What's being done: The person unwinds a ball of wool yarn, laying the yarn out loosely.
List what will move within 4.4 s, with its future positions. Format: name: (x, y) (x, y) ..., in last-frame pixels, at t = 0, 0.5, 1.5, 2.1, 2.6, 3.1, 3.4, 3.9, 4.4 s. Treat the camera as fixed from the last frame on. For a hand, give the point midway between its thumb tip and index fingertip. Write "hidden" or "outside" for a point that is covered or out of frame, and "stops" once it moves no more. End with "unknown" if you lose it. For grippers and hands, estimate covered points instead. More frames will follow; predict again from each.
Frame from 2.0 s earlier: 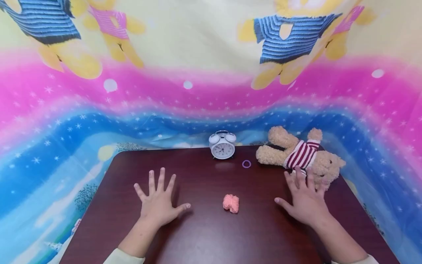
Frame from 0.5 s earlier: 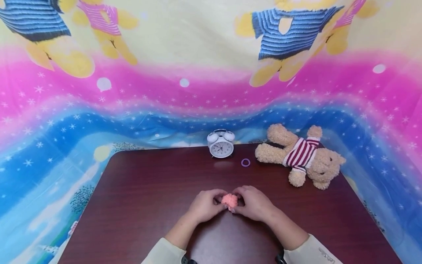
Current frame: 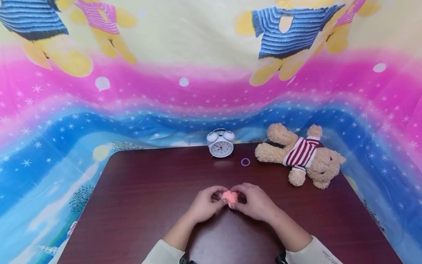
peach-pink ball of yarn: (230, 198) (227, 198) (230, 197) (227, 195) (220, 189) (214, 186) (211, 191) (203, 191) (191, 187)
left hand: (224, 196) (223, 193) (224, 196) (221, 196) (213, 189) (208, 185) (206, 189) (199, 189) (188, 185)
right hand: (227, 198) (227, 194) (231, 190) (231, 190) (234, 191) (237, 194) (240, 193) (246, 188) (264, 181)

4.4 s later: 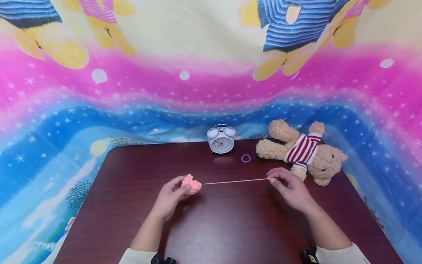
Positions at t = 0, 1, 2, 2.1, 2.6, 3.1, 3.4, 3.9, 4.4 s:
peach-pink ball of yarn: (191, 184) (175, 184) (160, 183) (159, 182) (149, 181) (129, 183) (130, 184) (141, 182) (150, 181)
left hand: (188, 182) (170, 178) (155, 176) (154, 176) (143, 177) (122, 179) (123, 180) (134, 178) (142, 176)
right hand: (265, 179) (295, 170) (317, 174) (319, 175) (329, 179) (336, 183) (328, 184) (312, 187) (309, 185)

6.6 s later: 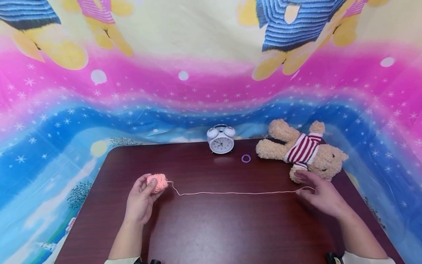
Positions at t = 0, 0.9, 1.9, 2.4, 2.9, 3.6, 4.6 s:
peach-pink ball of yarn: (158, 183) (167, 182) (189, 182) (194, 183) (188, 182) (177, 182) (162, 183)
left hand: (151, 176) (162, 175) (184, 180) (189, 181) (185, 180) (173, 179) (159, 180)
right hand: (292, 181) (249, 179) (208, 186) (201, 187) (210, 184) (230, 182) (263, 181)

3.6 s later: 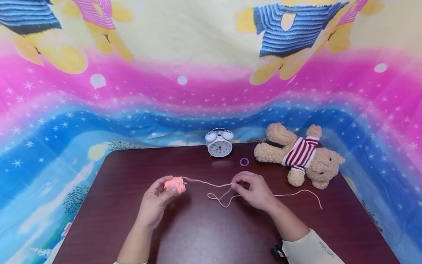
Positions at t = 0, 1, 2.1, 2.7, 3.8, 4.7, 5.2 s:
peach-pink ball of yarn: (175, 186) (161, 187) (146, 189) (132, 191) (133, 189) (141, 187) (147, 187)
left hand: (172, 183) (157, 184) (143, 186) (129, 186) (129, 186) (138, 183) (143, 182)
right hand: (229, 185) (262, 184) (298, 186) (319, 190) (314, 193) (290, 188) (266, 183)

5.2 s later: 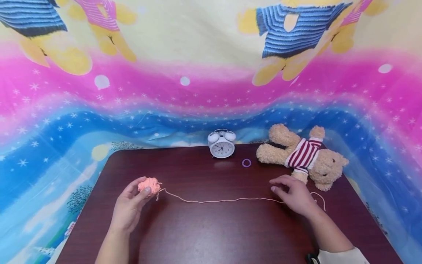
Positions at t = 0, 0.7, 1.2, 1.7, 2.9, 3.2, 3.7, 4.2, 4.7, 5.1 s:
peach-pink ball of yarn: (150, 187) (165, 185) (179, 185) (189, 185) (172, 185) (168, 185) (158, 184) (154, 185) (154, 185) (148, 187)
left hand: (146, 182) (162, 181) (176, 181) (185, 182) (168, 181) (166, 181) (156, 180) (151, 180) (150, 181) (146, 181)
right hand: (268, 184) (234, 186) (210, 191) (198, 192) (224, 191) (231, 191) (246, 192) (269, 191) (291, 190) (308, 189)

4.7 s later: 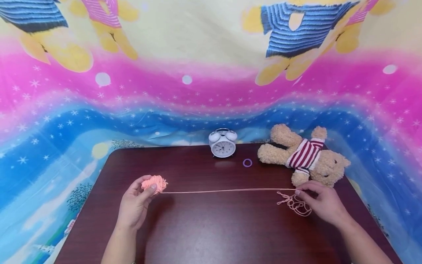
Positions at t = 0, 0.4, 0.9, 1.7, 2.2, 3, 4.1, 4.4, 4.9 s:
peach-pink ball of yarn: (154, 184) (149, 186) (139, 187) (129, 189) (135, 189) (146, 187) (172, 187) (181, 186) (194, 187)
left hand: (151, 180) (146, 180) (135, 182) (126, 184) (132, 183) (143, 182) (168, 182) (177, 182) (190, 182)
right hand: (293, 190) (310, 190) (326, 194) (333, 198) (319, 196) (288, 186) (227, 186) (210, 191) (198, 197)

